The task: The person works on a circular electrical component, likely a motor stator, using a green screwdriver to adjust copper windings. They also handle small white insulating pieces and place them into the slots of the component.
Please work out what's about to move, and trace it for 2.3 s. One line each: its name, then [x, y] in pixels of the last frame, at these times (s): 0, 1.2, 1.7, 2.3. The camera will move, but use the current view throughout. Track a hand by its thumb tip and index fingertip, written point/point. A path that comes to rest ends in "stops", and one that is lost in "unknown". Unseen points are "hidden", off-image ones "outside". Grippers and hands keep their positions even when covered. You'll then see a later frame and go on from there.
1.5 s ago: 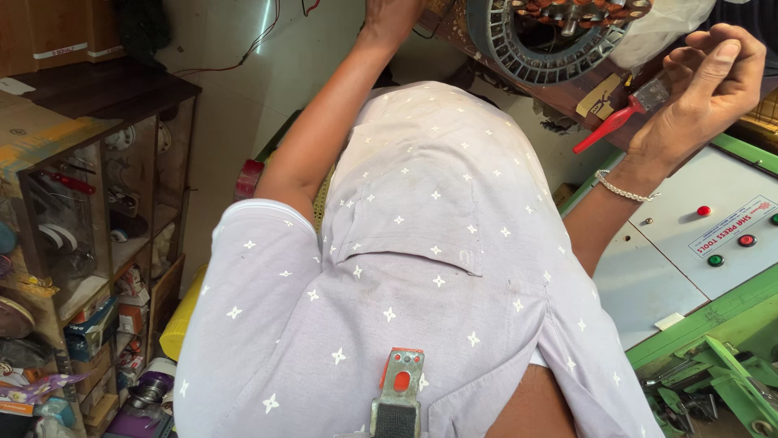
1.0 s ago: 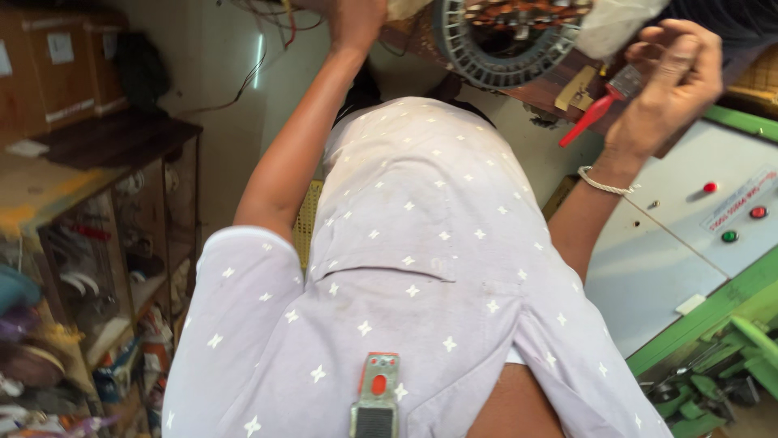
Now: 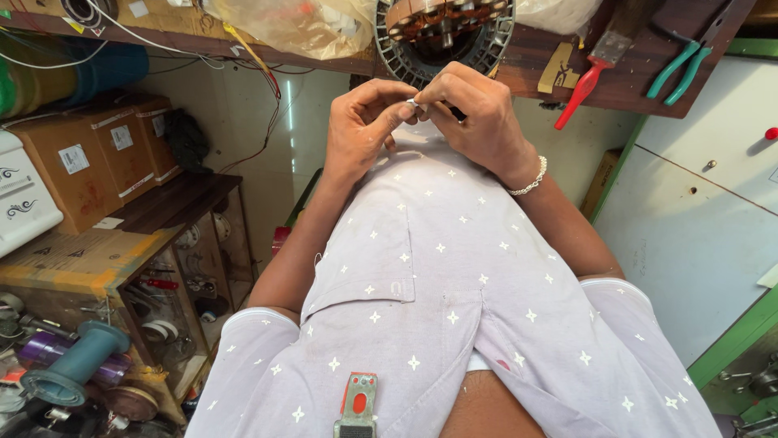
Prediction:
small white insulating piece: [412, 105] [434, 75] [436, 73] [428, 75]
left hand: [408, 104]/[412, 95] [434, 76]/[436, 60] [428, 73]/[431, 64] [424, 77]/[429, 72]
right hand: [420, 101]/[425, 98] [448, 84]/[446, 71] [443, 69]/[449, 64] [437, 74]/[440, 70]

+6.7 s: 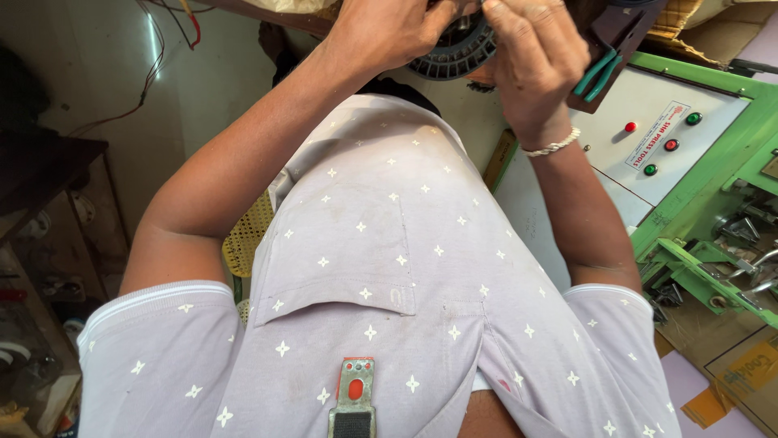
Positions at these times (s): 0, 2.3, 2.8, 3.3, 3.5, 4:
copper-wound motor stator with shaft: hidden outside [437, 10] [466, 11] outside outside
left hand: outside/[451, 4] [442, 27]/outside [448, 39]/outside [472, 54]/outside [475, 37]/outside outside

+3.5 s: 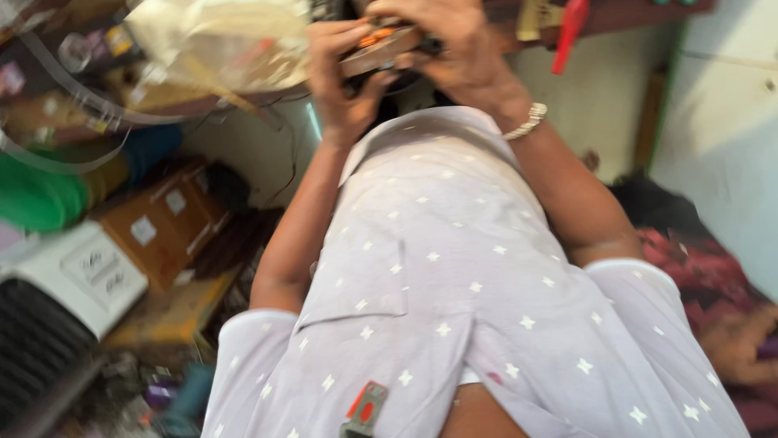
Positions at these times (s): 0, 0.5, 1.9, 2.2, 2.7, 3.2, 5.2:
copper-wound motor stator with shaft: [379, 50] [286, 39] [393, 34] [394, 32] [397, 39] [410, 42] hidden
left hand: [391, 82]/[357, 40] [293, 65]/[250, 34] [401, 49]/[367, 31] [405, 50]/[372, 29] [418, 57]/[375, 33] [414, 57]/[383, 27] unknown
right hand: [389, 70]/[377, 20] [308, 57]/[275, 18] [409, 44]/[427, 31] [416, 50]/[421, 27] [420, 47]/[429, 29] [455, 36]/[469, 7] [462, 107]/[464, 86]

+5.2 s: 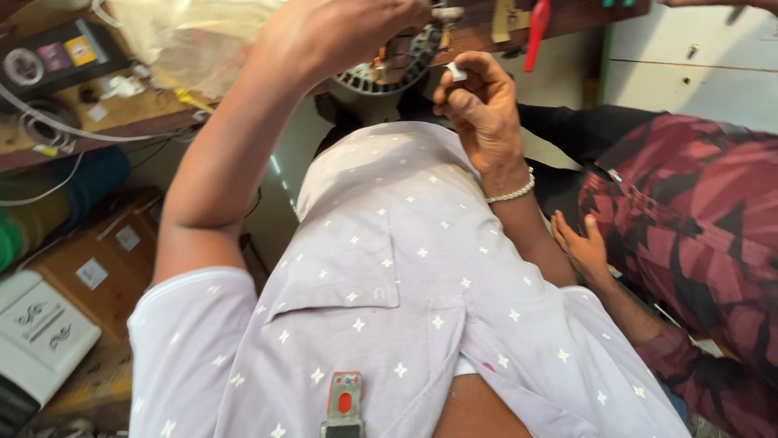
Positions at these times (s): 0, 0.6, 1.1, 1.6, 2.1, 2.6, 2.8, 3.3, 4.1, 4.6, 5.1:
copper-wound motor stator with shaft: hidden [383, 31] outside outside outside outside outside [408, 10] [432, 18] [420, 19] hidden
small white insulating piece: [456, 72] [514, 18] outside [459, 34] [435, 41] [439, 25] [436, 30] [440, 41] [452, 47] outside [444, 6]
right hand: [462, 89]/[464, 68] [513, 26]/[507, 13] outside [452, 30]/[465, 21] [432, 38]/[443, 36] [436, 26]/[449, 17] [434, 31]/[448, 21] [433, 40]/[448, 27] [446, 38]/[461, 30] outside [444, 5]/outside

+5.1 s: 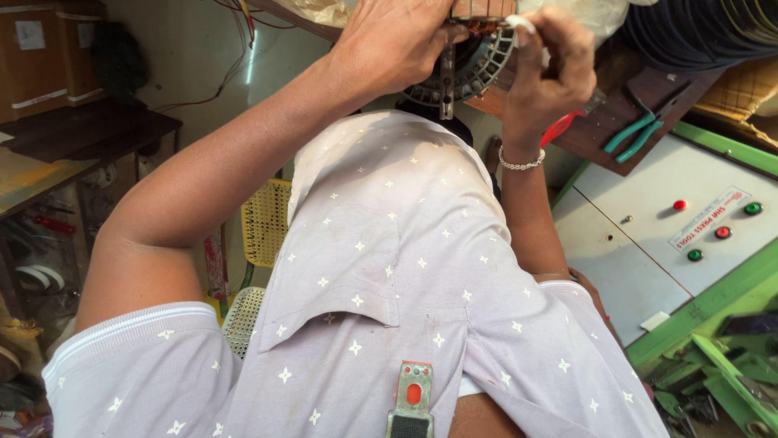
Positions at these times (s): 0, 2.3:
right hand: [522, 23]/[543, 12] [632, 42]/outside

